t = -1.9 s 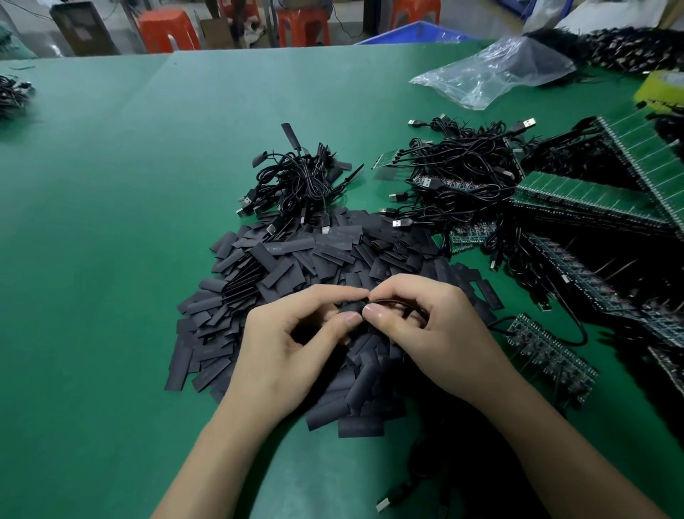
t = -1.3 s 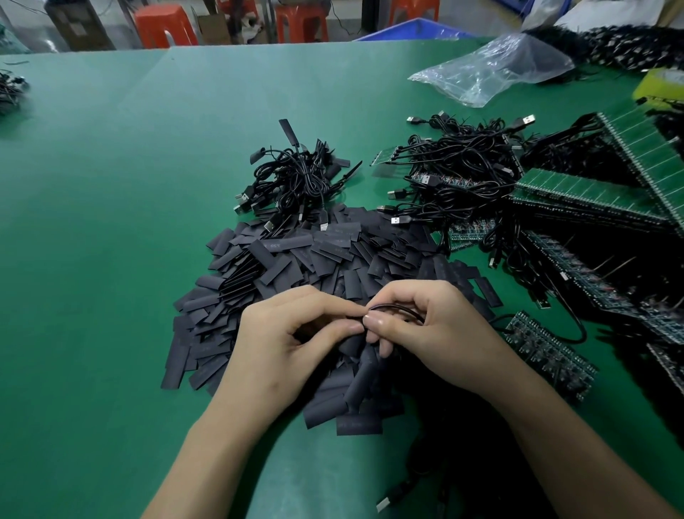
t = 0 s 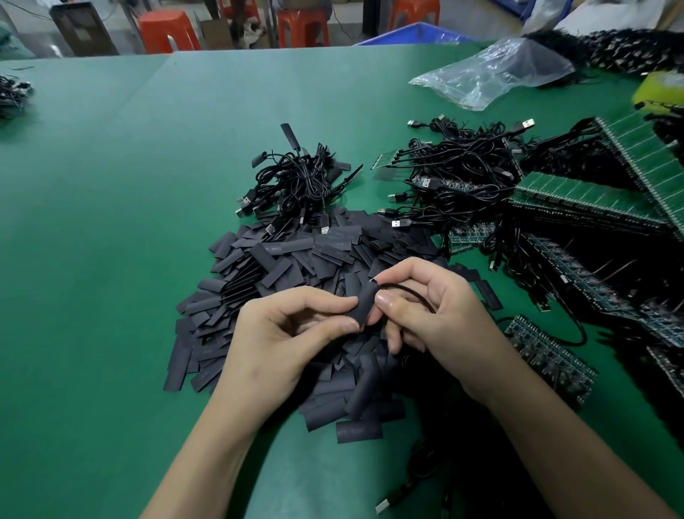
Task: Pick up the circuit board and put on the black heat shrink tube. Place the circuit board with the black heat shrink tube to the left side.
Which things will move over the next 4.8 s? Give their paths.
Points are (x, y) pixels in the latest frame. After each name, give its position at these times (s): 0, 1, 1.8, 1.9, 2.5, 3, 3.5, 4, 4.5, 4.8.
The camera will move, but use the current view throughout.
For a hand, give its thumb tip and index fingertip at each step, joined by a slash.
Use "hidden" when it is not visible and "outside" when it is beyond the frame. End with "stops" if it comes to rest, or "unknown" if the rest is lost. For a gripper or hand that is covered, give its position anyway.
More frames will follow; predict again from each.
black USB cable with sleeved circuit board: (366, 302) (424, 162) (563, 12) (621, 32) (450, 95) (427, 82) (373, 218) (397, 252) (401, 294) (414, 333)
circuit board strip with dangling USB cables: (549, 361) (549, 361) (549, 361) (549, 361) (483, 308) (487, 304) (524, 292) (661, 236) outside outside
left hand: (354, 328)/(359, 302) (418, 371)/(427, 301) (474, 299)/(487, 317) (468, 262)/(485, 282) (423, 183)/(447, 212) (374, 219)/(407, 237) (385, 262)/(411, 278) (396, 282)/(423, 301) (483, 375)/(451, 337) (477, 364)/(462, 365)
right hand: (379, 295)/(377, 290) (451, 181)/(432, 216) outside outside (513, 117)/(471, 157) (477, 250)/(460, 206) (530, 301)/(530, 300) outside outside outside

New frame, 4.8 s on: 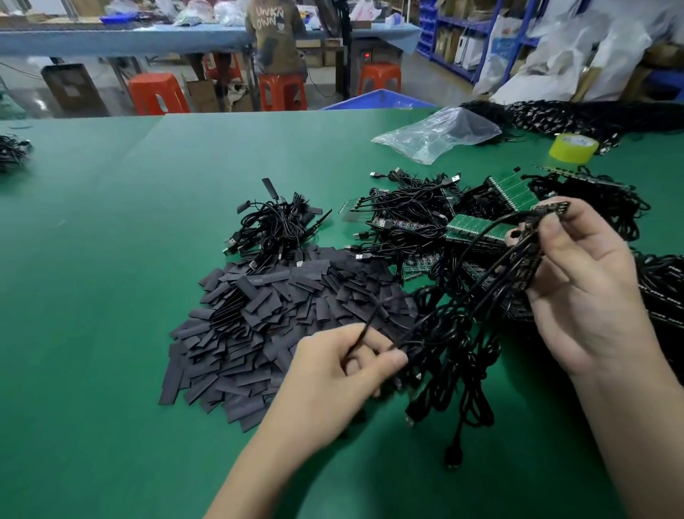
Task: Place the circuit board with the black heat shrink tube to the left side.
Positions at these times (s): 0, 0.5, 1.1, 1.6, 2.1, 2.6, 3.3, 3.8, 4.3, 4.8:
black USB cable with sleeved circuit board: (361, 334) (286, 81) (279, 94) (289, 218) (291, 224) (291, 226) (291, 233) (291, 236) (287, 240) (302, 165)
circuit board strip with dangling USB cables: (540, 214) (518, 290) (501, 301) (491, 298) (486, 299) (489, 301) (467, 297) (444, 284) (443, 290) (441, 297)
left hand: (406, 354)/(395, 355) (263, 97)/(296, 132) (245, 50)/(264, 68) (272, 212)/(262, 196) (320, 249)/(305, 241) (298, 243)/(284, 237) (293, 251)/(287, 243) (286, 255)/(285, 248) (294, 254)/(274, 237) (287, 147)/(290, 136)
right hand: (543, 223)/(554, 215) (513, 264)/(506, 249) (498, 278)/(486, 268) (491, 277)/(480, 267) (484, 280)/(475, 276) (486, 280)/(477, 274) (451, 281)/(446, 273) (435, 283)/(435, 263) (360, 276)/(357, 253) (344, 213)/(350, 221)

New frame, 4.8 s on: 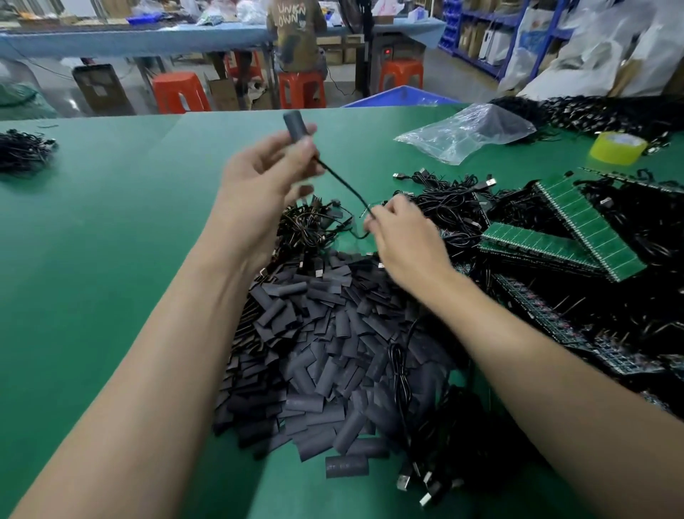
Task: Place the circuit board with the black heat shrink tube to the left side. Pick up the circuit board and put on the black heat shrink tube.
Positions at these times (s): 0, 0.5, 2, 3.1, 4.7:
black USB cable with sleeved circuit board: (326, 168) (345, 134) (179, 232) stops
circuit board strip with dangling USB cables: (481, 320) (480, 330) (465, 323) (426, 326) (489, 316)
small green circuit board with USB cable: hidden hidden hidden (406, 324) (335, 315)
left hand: (310, 148)/(314, 135) (314, 147)/(318, 136) (302, 262)/(306, 249) (384, 347)/(398, 325) (332, 317)/(344, 316)
right hand: (369, 219)/(375, 227) outside/(331, 25) (473, 331)/(471, 310) (424, 336)/(411, 321) (477, 302)/(475, 297)

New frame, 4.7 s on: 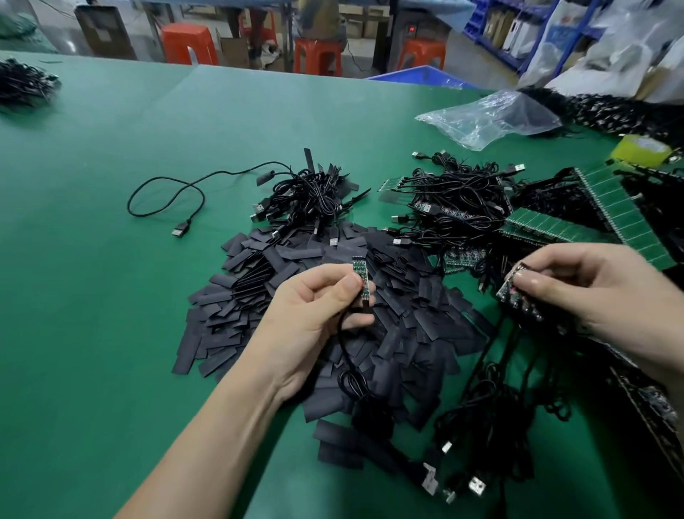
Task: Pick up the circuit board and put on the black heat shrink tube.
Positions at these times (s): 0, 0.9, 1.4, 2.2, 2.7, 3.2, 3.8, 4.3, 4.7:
circuit board strip with dangling USB cables: (524, 294) (493, 302) (479, 306) stops
small green circuit board with USB cable: (361, 278) (389, 232) (438, 193) (351, 285) (365, 271) (386, 264) (369, 276) (366, 286) (364, 297)
black heat shrink tube: hidden hidden hidden hidden (283, 275) (357, 293) (336, 275) (337, 280) (343, 297)
left hand: (360, 280)/(370, 281) (316, 265)/(329, 262) (325, 291)/(322, 277) (309, 278)/(301, 282) (288, 266)/(292, 274) (357, 299)/(359, 284) (340, 281)/(339, 265) (343, 287)/(341, 269) (346, 302)/(347, 283)
right hand: (511, 279)/(503, 277) (382, 258)/(367, 276) (450, 204)/(442, 243) (358, 296)/(370, 323) (368, 285)/(375, 312) (375, 285)/(376, 307) (390, 275)/(385, 323) (382, 280)/(386, 332) (376, 288)/(388, 338)

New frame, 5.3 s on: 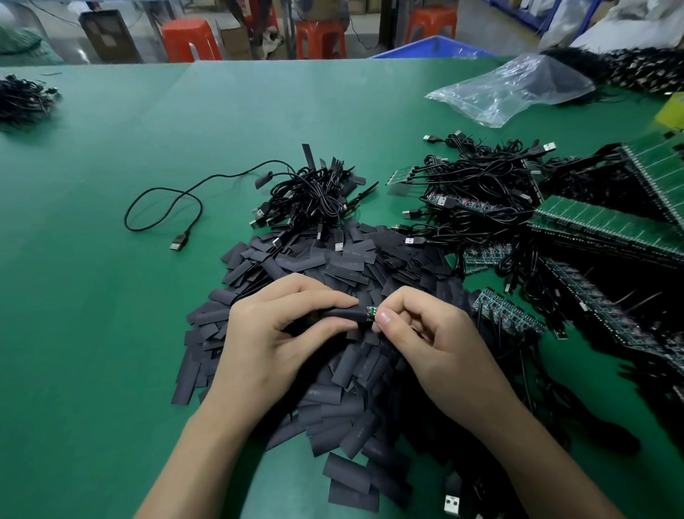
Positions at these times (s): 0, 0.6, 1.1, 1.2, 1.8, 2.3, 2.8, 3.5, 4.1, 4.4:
small green circuit board with USB cable: (366, 314) (364, 315) (364, 318) (364, 318) (362, 299) (367, 297) (366, 298) (365, 321) stops
black heat shrink tube: (347, 314) (352, 316) (356, 318) (355, 318) (359, 296) (365, 295) (364, 297) (359, 321) (364, 325) (367, 327)
left hand: (349, 318)/(349, 299) (355, 321)/(355, 301) (358, 325)/(358, 304) (357, 322)/(357, 302) (354, 306)/(335, 279) (353, 301)/(345, 273) (354, 303)/(355, 270) (361, 320)/(356, 304) (362, 321)/(366, 310) (361, 322)/(363, 312)
right hand: (377, 315)/(377, 336) (376, 315)/(372, 332) (375, 321)/(375, 336) (375, 320)/(373, 334) (381, 308)/(380, 326) (383, 309)/(383, 329) (385, 307)/(388, 327) (379, 321)/(381, 341) (376, 322)/(378, 338) (382, 316)/(378, 325)

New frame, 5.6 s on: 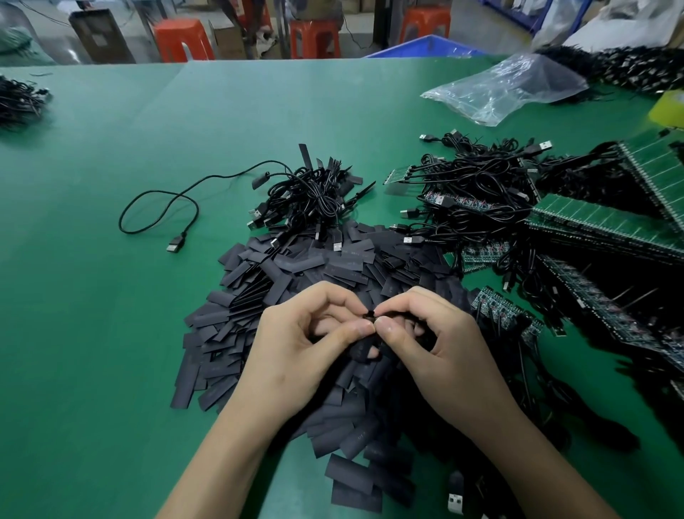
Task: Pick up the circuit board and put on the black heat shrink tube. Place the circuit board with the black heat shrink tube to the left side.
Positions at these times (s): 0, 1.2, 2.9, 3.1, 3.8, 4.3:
circuit board strip with dangling USB cables: (508, 312) (508, 312) hidden hidden hidden (492, 306)
small green circuit board with USB cable: (366, 334) (380, 315) (282, 162) (279, 156) (289, 169) (289, 169)
black heat shrink tube: (362, 342) (379, 315) hidden hidden hidden hidden
left hand: (371, 323)/(363, 315) (372, 341)/(379, 308) (312, 280)/(337, 250) (313, 280)/(340, 259) (317, 280)/(340, 264) (349, 299)/(367, 283)
right hand: (381, 322)/(372, 323) (401, 304)/(391, 296) (284, 137)/(295, 137) (285, 161)/(286, 166) (462, 264)/(458, 257) (483, 317)/(501, 276)

